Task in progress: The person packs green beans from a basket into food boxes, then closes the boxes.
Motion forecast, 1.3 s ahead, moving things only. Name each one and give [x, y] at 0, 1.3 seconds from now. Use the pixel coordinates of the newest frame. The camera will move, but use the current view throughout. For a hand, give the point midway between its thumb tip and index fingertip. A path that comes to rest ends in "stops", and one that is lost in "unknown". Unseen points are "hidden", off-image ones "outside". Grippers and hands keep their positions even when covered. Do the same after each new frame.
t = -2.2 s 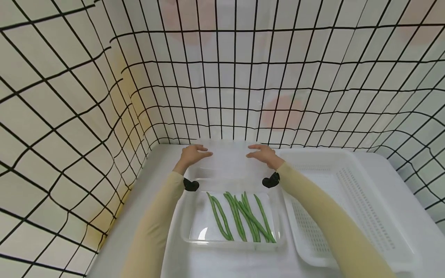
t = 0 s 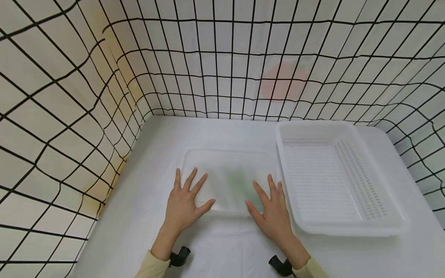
right hand: [254, 192] [266, 194]

